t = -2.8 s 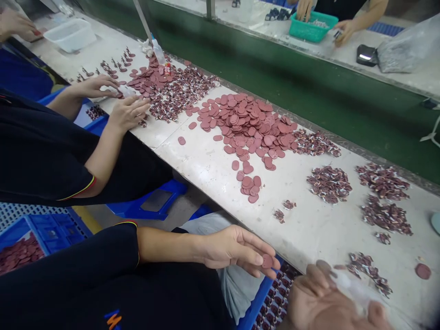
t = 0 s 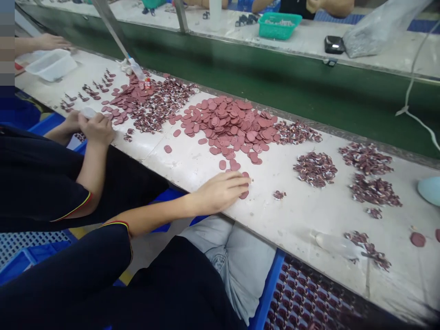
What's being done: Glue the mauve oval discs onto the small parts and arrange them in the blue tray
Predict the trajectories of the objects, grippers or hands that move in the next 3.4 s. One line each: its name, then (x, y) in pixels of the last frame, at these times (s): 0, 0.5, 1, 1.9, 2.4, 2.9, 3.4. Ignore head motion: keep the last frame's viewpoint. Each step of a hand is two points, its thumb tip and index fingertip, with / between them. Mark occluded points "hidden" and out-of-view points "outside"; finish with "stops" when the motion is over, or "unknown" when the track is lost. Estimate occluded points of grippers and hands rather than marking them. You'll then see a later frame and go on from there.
bunch of small maroon and white parts: (368, 249) (368, 249) (368, 249) (368, 249) (369, 258) (322, 229) (274, 200)
mauve oval disc: hidden (248, 188) (251, 194) (241, 210) (229, 207) (223, 203) hidden
left hand: (241, 196)/(250, 192) (252, 196)/(257, 188) (255, 203)/(254, 193) (248, 221)/(247, 213) (241, 216)/(238, 212) (234, 212)/(230, 206) (229, 210)/(238, 206)

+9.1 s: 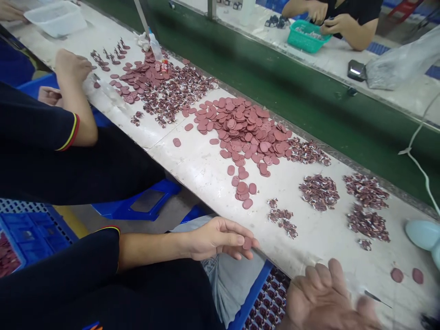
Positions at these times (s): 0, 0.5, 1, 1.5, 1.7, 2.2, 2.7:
clear glue bottle with needle tip: (352, 289) (343, 279) stops
mauve oval disc: (247, 243) (246, 243) (257, 270) (261, 271) (263, 274) outside outside
small maroon and white part: hidden (302, 255) (263, 273) (266, 273) (268, 274) outside outside
left hand: (247, 242)/(254, 240) (246, 242)/(255, 240) (249, 278)/(261, 261) (259, 276)/(255, 271) (260, 277)/(257, 273) (256, 249)/(259, 243) (248, 212)/(251, 210)
right hand: (289, 252)/(295, 244) (293, 250)/(296, 251) (261, 278)/(268, 272) (261, 283)/(267, 274) (262, 284)/(269, 277) unknown

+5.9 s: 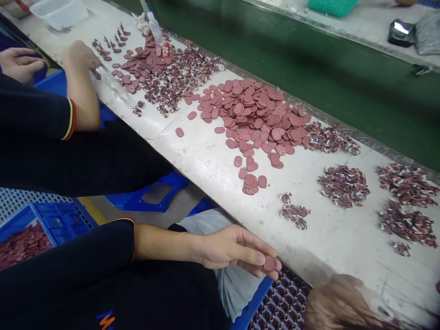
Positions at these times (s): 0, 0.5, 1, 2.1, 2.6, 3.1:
mauve oval disc: (269, 263) (262, 247) (263, 250) (271, 265) outside outside
small maroon and white part: hidden (301, 222) (290, 264) (275, 265) outside outside
left hand: (265, 261)/(276, 257) (260, 246)/(269, 242) (262, 253)/(271, 246) (268, 265)/(265, 268) (273, 197)/(269, 191) (274, 191)/(283, 182)

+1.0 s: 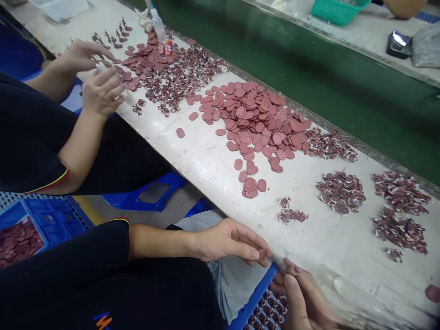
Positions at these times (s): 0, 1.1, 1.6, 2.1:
mauve oval disc: (262, 255) (269, 269) outside outside
small maroon and white part: (287, 269) (274, 270) outside outside
left hand: (261, 258)/(269, 251) (267, 270)/(263, 272) (272, 201)/(269, 196) (274, 196)/(283, 187)
right hand: (278, 276)/(280, 266) (267, 277)/(273, 271) unknown

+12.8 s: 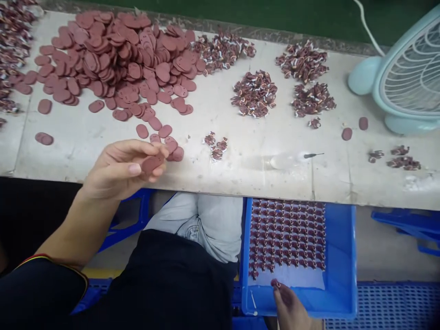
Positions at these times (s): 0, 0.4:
mauve oval disc: (151, 164) (173, 173)
small maroon part with glued disc: (276, 284) (263, 276)
left hand: (145, 166)/(157, 152) (165, 177)/(177, 161)
right hand: (274, 283)/(276, 286) (262, 278)/(262, 278)

